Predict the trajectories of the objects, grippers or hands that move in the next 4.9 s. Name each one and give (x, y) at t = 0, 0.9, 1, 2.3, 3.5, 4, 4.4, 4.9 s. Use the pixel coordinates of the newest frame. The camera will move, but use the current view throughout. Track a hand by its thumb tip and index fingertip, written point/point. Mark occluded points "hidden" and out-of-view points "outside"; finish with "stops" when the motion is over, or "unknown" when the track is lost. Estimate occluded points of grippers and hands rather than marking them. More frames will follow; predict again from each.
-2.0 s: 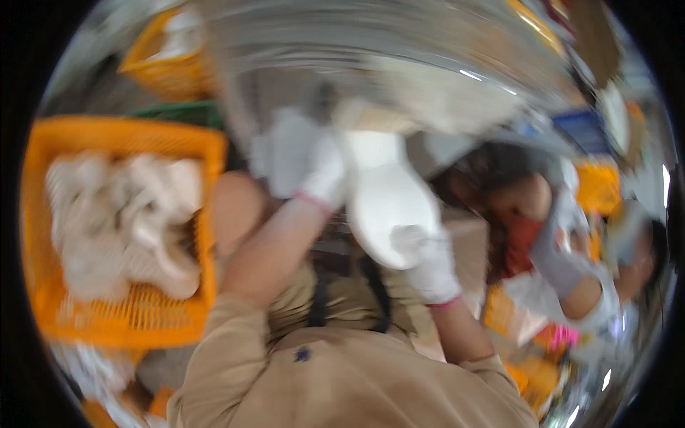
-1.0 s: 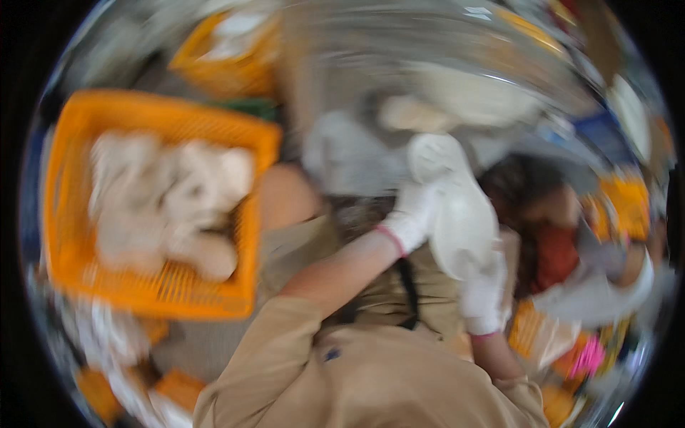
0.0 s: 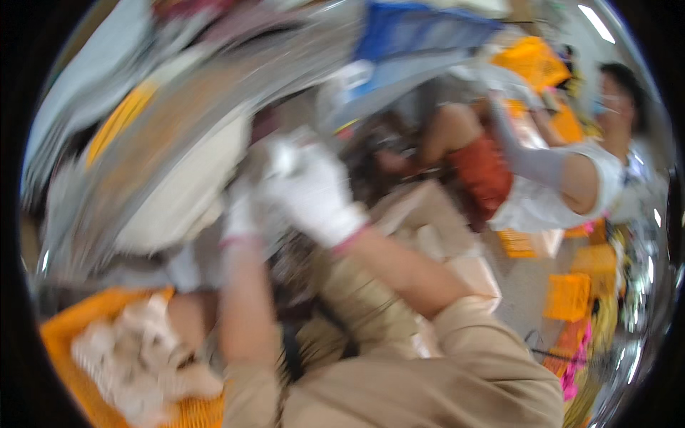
white shoe insole: (273, 171) (219, 231) (223, 230) (223, 231) (231, 263) (245, 262) (289, 246) hidden
left hand: (257, 195)/(257, 180) (198, 214)/(232, 195) (203, 211)/(235, 196) (200, 201)/(230, 189) (220, 205)/(251, 196) (198, 214)/(222, 204) (247, 216)/(250, 204) (134, 365)/(144, 373)
right hand: (276, 180)/(285, 158) (240, 240)/(238, 226) (241, 245)/(241, 231) (225, 258)/(232, 230) (265, 288)/(265, 280) (264, 276)/(261, 258) (361, 269)/(356, 252) (428, 241)/(430, 229)

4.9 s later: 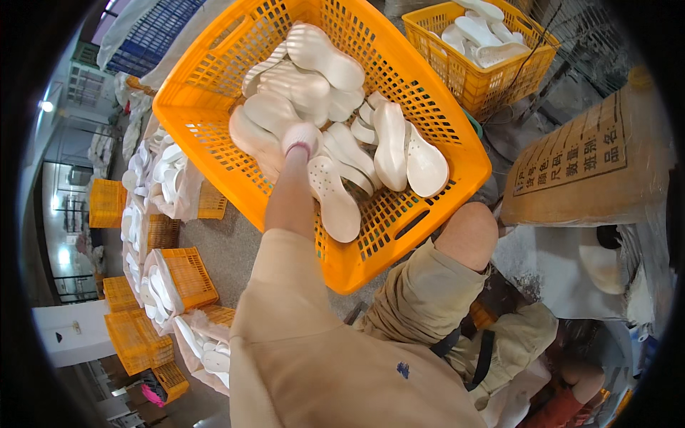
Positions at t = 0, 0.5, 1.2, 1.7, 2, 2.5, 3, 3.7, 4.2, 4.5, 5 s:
white shoe insole: (268, 134) (494, 296) (508, 317) (564, 343) (587, 289) (566, 308) (572, 268) (550, 285) (561, 264) (535, 301) (546, 284)
left hand: (318, 116)/(308, 128) (457, 305)/(458, 300) (486, 329)/(485, 327) (578, 301)/(579, 296) (587, 242)/(584, 244) (574, 292)/(571, 286) (576, 261)/(566, 253) (568, 234)/(576, 267) (556, 228)/(566, 244) (561, 238)/(562, 265) (555, 226)/(561, 246)
right hand: (508, 393)/(517, 391) (544, 340)/(548, 315) (524, 344)/(535, 331) (549, 379)/(562, 374) (596, 315)/(602, 310) (596, 296)/(594, 293) (601, 280)/(598, 281) (548, 299)/(562, 288) (556, 274)/(563, 275) (536, 303)/(545, 284) (534, 297)/(554, 293)

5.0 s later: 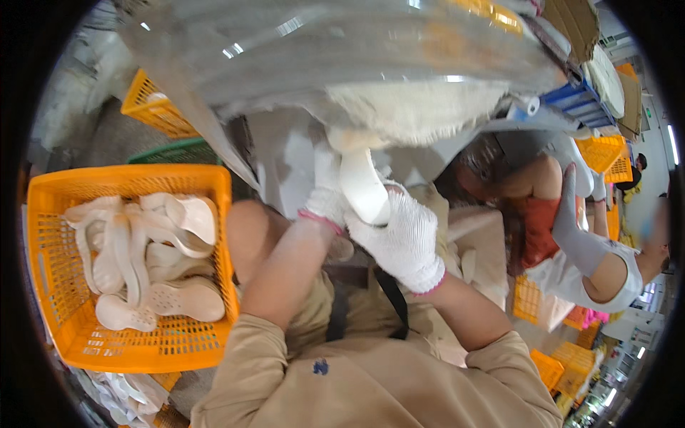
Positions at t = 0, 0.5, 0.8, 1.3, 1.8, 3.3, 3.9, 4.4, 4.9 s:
white shoe insole: (364, 187) (350, 159) (368, 218) (379, 218) (372, 205) (428, 215) (359, 204) hidden hidden
white shoe insole: hidden hidden hidden hidden hidden hidden hidden (169, 245) (181, 285)
left hand: (328, 135)/(357, 139) (310, 148)/(339, 139) (323, 149)/(357, 151) (333, 159)/(363, 155) (343, 159)/(356, 150) (400, 186)/(394, 171) (360, 205)/(339, 193) (185, 254)/(178, 254) (192, 321)/(193, 292)
right hand: (347, 219)/(365, 193) (328, 178)/(355, 164) (345, 197)/(347, 178) (370, 277)/(375, 252) (373, 262)/(377, 243) (460, 237)/(457, 224) (383, 195)/(373, 177) (493, 242)/(493, 233) (273, 344)/(234, 274)

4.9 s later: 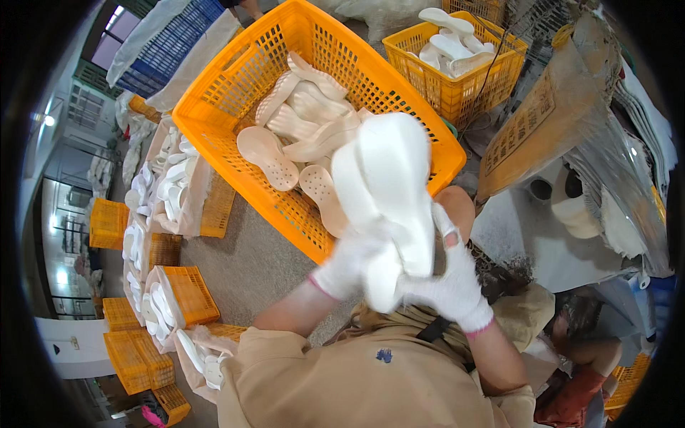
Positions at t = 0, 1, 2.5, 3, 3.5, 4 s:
white shoe insole: (398, 187) (561, 300) (542, 264) (540, 272) (538, 266) (532, 243)
white shoe insole: (359, 214) (369, 183) stops
left hand: (378, 215)/(389, 201) (569, 264)/(568, 262) (556, 242)/(551, 230) (549, 264)/(540, 264) (541, 231)/(554, 251) (533, 207)/(538, 224)
right hand: (417, 286)/(443, 220) (549, 334)/(565, 326) (592, 234)/(587, 235) (549, 364)/(558, 357) (523, 307)/(531, 293) (529, 254)/(534, 255)

